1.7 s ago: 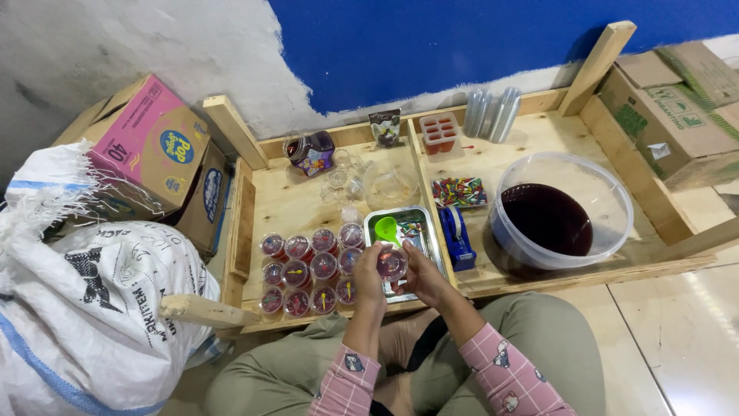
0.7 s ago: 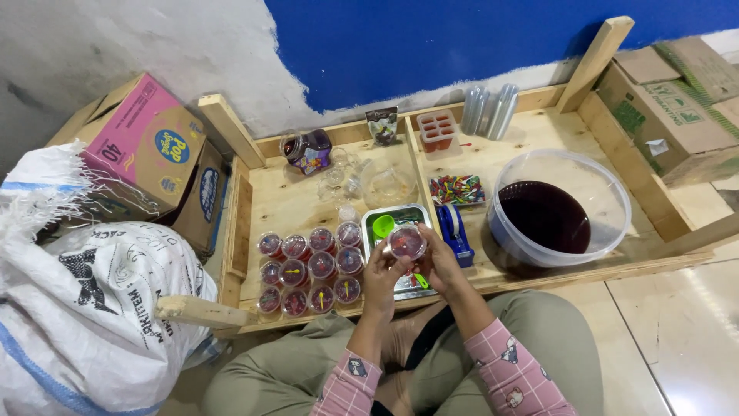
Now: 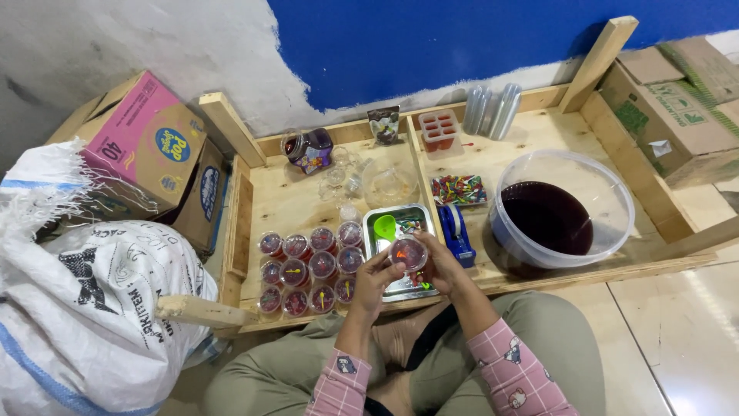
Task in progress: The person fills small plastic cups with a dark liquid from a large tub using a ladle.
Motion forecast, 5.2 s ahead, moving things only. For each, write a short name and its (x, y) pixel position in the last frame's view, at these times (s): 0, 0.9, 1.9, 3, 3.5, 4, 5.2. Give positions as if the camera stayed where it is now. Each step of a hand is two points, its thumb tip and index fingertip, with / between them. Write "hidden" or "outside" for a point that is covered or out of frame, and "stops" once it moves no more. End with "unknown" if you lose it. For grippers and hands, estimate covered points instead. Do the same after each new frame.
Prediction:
lidded plastic cup of dark red liquid: (408, 255) (400, 255) (395, 269) stops
left hand: (408, 264)/(396, 240) (386, 250)/(388, 247) (388, 267)/(380, 266) (414, 294)/(412, 286) (413, 295)/(411, 285) (409, 289)/(407, 273) (391, 286)/(389, 267)
right hand: (414, 229)/(407, 249) (408, 233)/(409, 247) (399, 273)/(400, 256) (418, 276)/(415, 274) (417, 277)/(415, 277) (410, 267)/(411, 270) (391, 263)/(392, 259)

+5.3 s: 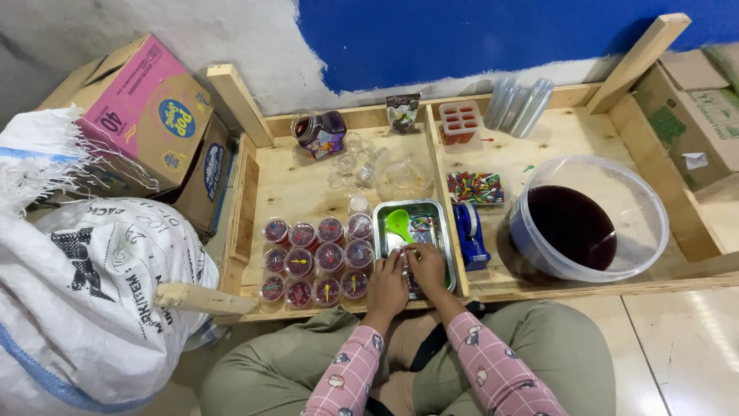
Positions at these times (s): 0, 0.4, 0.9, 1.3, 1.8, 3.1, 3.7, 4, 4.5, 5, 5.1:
left hand: (405, 277)/(402, 257) (405, 278)/(402, 258) (406, 278)/(403, 259) (407, 278)/(406, 262) (459, 261)/(463, 255) (479, 243)/(480, 246) (479, 247)/(479, 254) (475, 248)/(475, 252) (477, 249)/(475, 253) (477, 257)/(473, 250) (462, 255)/(457, 245)
right hand: (407, 253)/(406, 250) (406, 258)/(401, 251) (407, 257)/(401, 249) (429, 246)/(425, 239) (496, 258)/(497, 253) (482, 247)/(484, 251) (481, 257)/(488, 260) (480, 258)/(487, 260) (482, 253)/(489, 259) (486, 255)/(487, 260) (468, 252)/(469, 253)

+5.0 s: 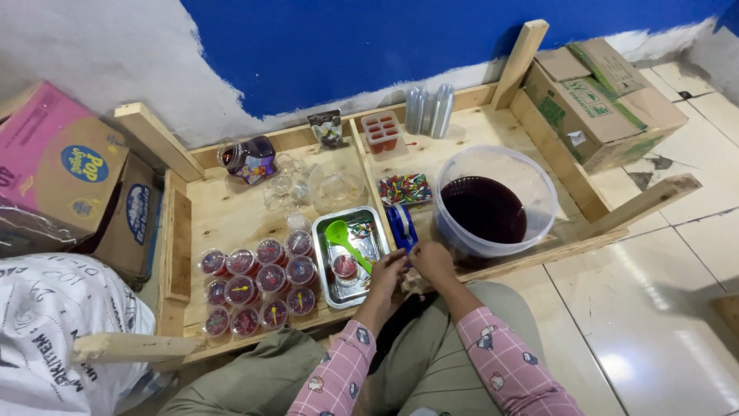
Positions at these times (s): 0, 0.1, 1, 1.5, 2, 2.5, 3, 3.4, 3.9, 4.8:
lidded plastic cup of dark red liquid: (345, 267) (345, 267) (345, 267) (345, 267) (345, 267) (345, 267) (345, 267) (345, 267) (346, 268) (302, 287)
left hand: (405, 257)/(403, 251) (391, 258)/(387, 249) (342, 259)/(340, 257) (336, 254)/(336, 252) (339, 260)/(332, 251) (341, 283)/(343, 273) (343, 287)/(343, 274) (343, 288)/(342, 272) (340, 286)/(338, 266) (283, 297)/(280, 283)
right hand: (414, 254)/(416, 258) (397, 254)/(398, 255) (347, 261)/(348, 259) (342, 259)/(344, 256) (347, 258)/(348, 260) (346, 266)/(349, 268) (345, 268)/(352, 270) (346, 269)/(357, 272) (349, 265)/(356, 260) (316, 281)/(320, 274)

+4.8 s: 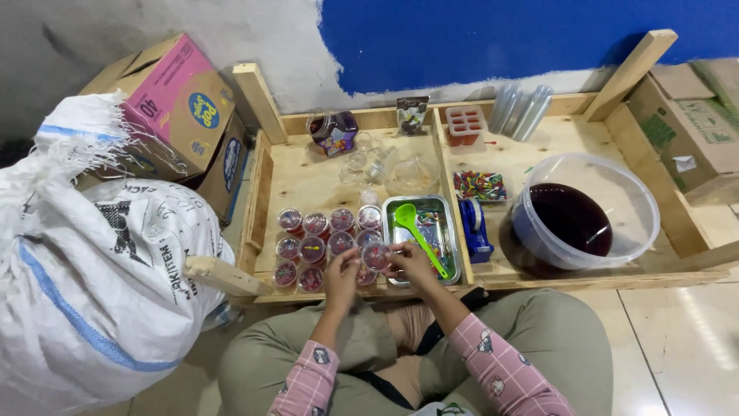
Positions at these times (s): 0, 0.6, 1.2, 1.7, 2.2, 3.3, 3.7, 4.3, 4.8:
lidded plastic cup of dark red liquid: (375, 257) (297, 246) (281, 243) (283, 244) stops
open clear plastic cup: (369, 198) (369, 198) (369, 198) (369, 198) (369, 198) (370, 198) (373, 192) (397, 209) (416, 258)
left hand: (357, 262)/(355, 250) (281, 257)/(272, 245) (275, 254)/(259, 242) (280, 253)/(267, 244) (283, 256)/(267, 245) (366, 190)/(355, 184) (369, 186)/(362, 182) (402, 211)/(385, 202) (435, 266)/(411, 249)
right hand: (387, 255)/(390, 249) (308, 248)/(308, 238) (288, 242)/(288, 233) (287, 243)/(290, 235) (283, 246)/(288, 237) (385, 206)/(388, 195) (378, 196)/(388, 182) (411, 204)/(413, 188) (432, 255)/(430, 247)

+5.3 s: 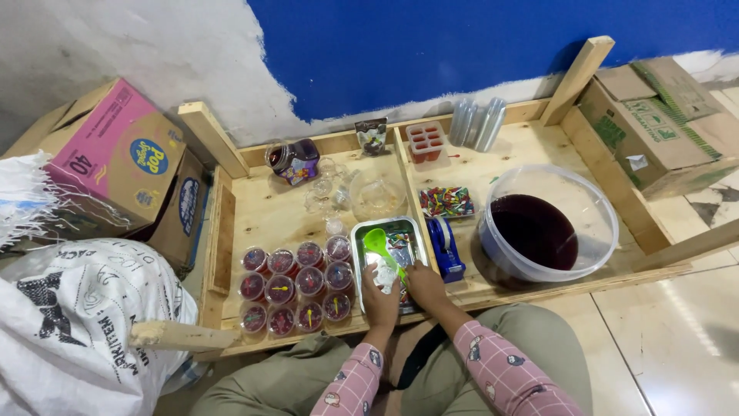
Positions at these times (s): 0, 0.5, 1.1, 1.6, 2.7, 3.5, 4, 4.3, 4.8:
green plastic ladle: (379, 245) (373, 250) (402, 228) (520, 193) (515, 240) (536, 224) (516, 228) (516, 202) (522, 215)
open clear plastic cup: (385, 274) (381, 275) (381, 278) (443, 262) (463, 259) (456, 256) (451, 258) stops
left hand: (399, 280)/(374, 265) (398, 281)/(374, 268) (398, 277)/(365, 266) (460, 274)/(424, 246) (479, 276)/(448, 242) (470, 271)/(438, 239) (466, 272)/(434, 242) stops
right hand: (407, 278)/(410, 273) (404, 283)/(411, 275) (442, 256)/(445, 257) (565, 232)/(569, 229) (526, 234)/(526, 238) (542, 231)/(550, 228) (527, 220)/(530, 220) (533, 210)/(541, 203) (542, 228)/(549, 235)

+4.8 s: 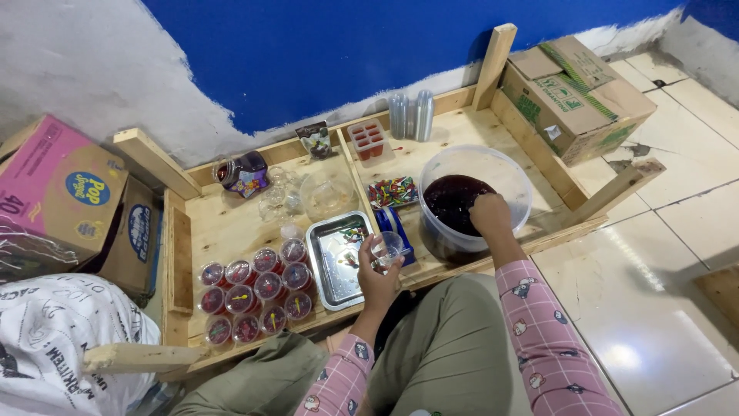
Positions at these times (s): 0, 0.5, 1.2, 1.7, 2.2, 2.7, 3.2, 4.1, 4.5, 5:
green plastic ladle: (456, 198) (463, 209) (472, 203) (451, 188) (369, 224) (348, 235) (331, 238) (403, 193) (474, 194) (466, 218)
open clear plastic cup: (387, 247) (384, 247) (370, 251) (355, 252) (340, 254) (334, 257) stops
left hand: (402, 258)/(370, 235) (400, 258)/(369, 235) (390, 262)/(351, 239) (376, 261)/(333, 241) (359, 262)/(314, 243) (355, 263)/(310, 244) stops
right hand: (476, 208)/(483, 213) (464, 192)/(469, 198) (528, 180)/(514, 195) (530, 162)/(510, 173) (441, 185)/(429, 200) (404, 213)/(394, 227) (376, 251)/(370, 249) (482, 214)/(469, 212) (484, 203)/(492, 205) (512, 204)/(501, 213)

